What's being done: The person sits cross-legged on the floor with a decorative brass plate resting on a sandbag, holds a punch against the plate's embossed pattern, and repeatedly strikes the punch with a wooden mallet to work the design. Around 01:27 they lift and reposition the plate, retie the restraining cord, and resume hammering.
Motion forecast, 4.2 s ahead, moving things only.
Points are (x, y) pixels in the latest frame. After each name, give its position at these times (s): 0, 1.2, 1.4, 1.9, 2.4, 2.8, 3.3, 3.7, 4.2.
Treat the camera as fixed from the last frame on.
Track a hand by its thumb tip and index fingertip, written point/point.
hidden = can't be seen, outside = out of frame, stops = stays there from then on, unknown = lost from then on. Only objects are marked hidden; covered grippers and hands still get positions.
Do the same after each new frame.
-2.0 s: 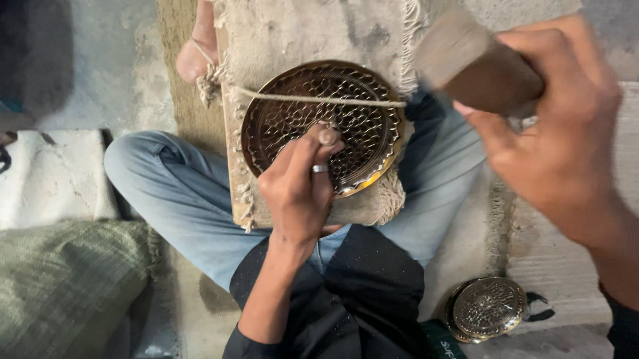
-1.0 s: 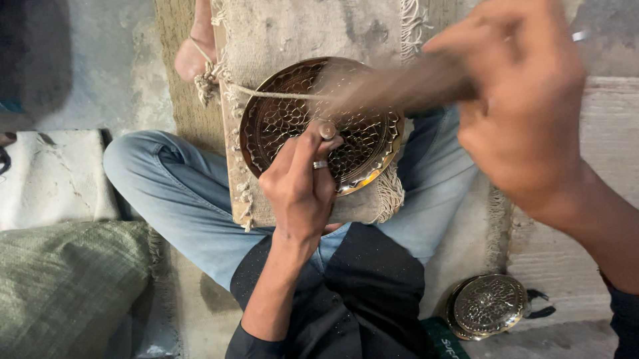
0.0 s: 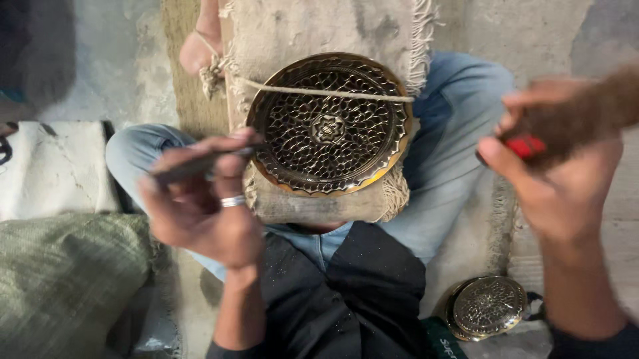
wooden mallet stick: (579, 120) (498, 141) (474, 142) (488, 140) (531, 125) (526, 137) (447, 148) (571, 88) (593, 101)
metal punch: (205, 163) (367, 138) (368, 137) (365, 140) (351, 141) (361, 148) (352, 147) (348, 139) (309, 156)
left hand: (232, 149)/(210, 143) (329, 159)/(357, 125) (329, 158)/(358, 123) (326, 155)/(355, 126) (324, 175)/(353, 137) (330, 172)/(354, 138) (329, 171)/(350, 146) (327, 164)/(347, 135) (323, 157)/(317, 147)
right hand: (481, 142)/(511, 106) (515, 163)/(554, 135) (511, 157)/(538, 129) (510, 162)/(518, 138) (508, 174)/(543, 155) (530, 156)/(553, 126) (514, 159)/(516, 122) (496, 159)/(530, 132) (521, 158)/(554, 123)

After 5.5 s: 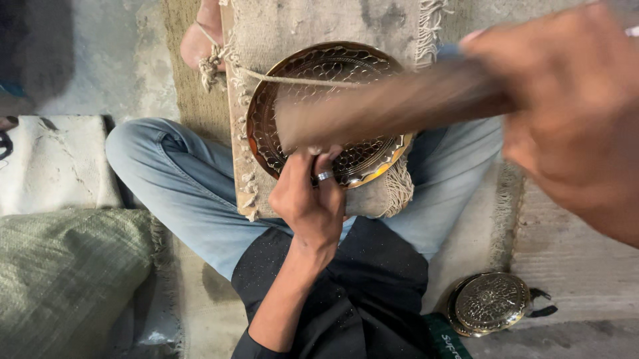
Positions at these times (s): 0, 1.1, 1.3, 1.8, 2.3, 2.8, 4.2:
wooden mallet stick: (404, 103) (410, 102) (415, 99) (428, 84) (417, 105) (592, 64) (403, 109)
left hand: (320, 155)/(321, 149) (320, 155)/(320, 143) (318, 155)/(318, 144) (317, 146)/(317, 136) (317, 152)/(320, 147) (324, 148)/(321, 138) (318, 151)/(320, 146)
right hand: (502, 96)/(469, 42) (515, 111)/(465, 55) (520, 116)/(467, 55) (515, 92)/(511, 44) (525, 111)/(477, 51) (515, 116)/(531, 74) (506, 85)/(467, 57)

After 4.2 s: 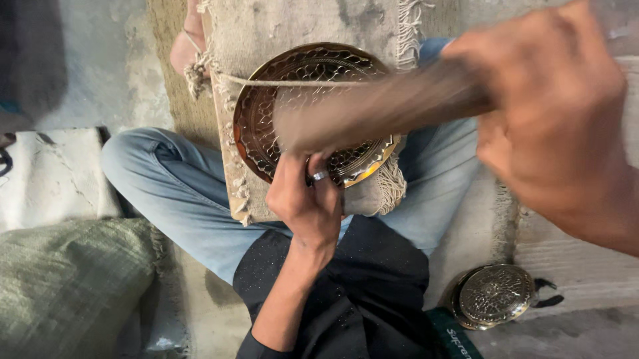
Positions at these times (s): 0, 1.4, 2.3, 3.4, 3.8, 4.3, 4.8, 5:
wooden mallet stick: (394, 105) (384, 108) (554, 76) (462, 84) (419, 93) (427, 44) (390, 96) (396, 84)
metal punch: (310, 153) (309, 154) (241, 160) (318, 142) (315, 154) (316, 142) (315, 150) (317, 142)
left hand: (314, 152)/(315, 146) (314, 150)/(315, 141) (268, 157)/(249, 157) (324, 149)/(321, 136) (323, 150)/(323, 139) (321, 150)/(318, 136) stops
right hand: (498, 75)/(455, 50) (493, 86)/(450, 52) (474, 138)/(507, 88) (520, 84)/(526, 52) (511, 85)/(492, 53) (478, 71)/(467, 43) (498, 75)/(482, 50) (495, 73)/(481, 44)

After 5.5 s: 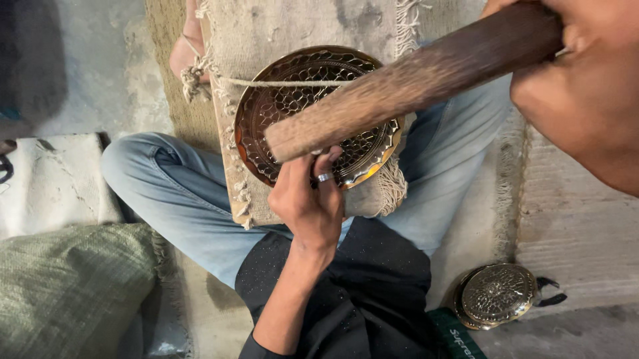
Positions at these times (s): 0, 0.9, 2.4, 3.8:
wooden mallet stick: (419, 80) (372, 99) (398, 95) (603, 168)
metal punch: (316, 152) (318, 148) (320, 149) (302, 155)
right hand: (513, 70)/(497, 49) (467, 70)/(461, 58) (488, 78)/(483, 61) (627, 162)/(598, 136)

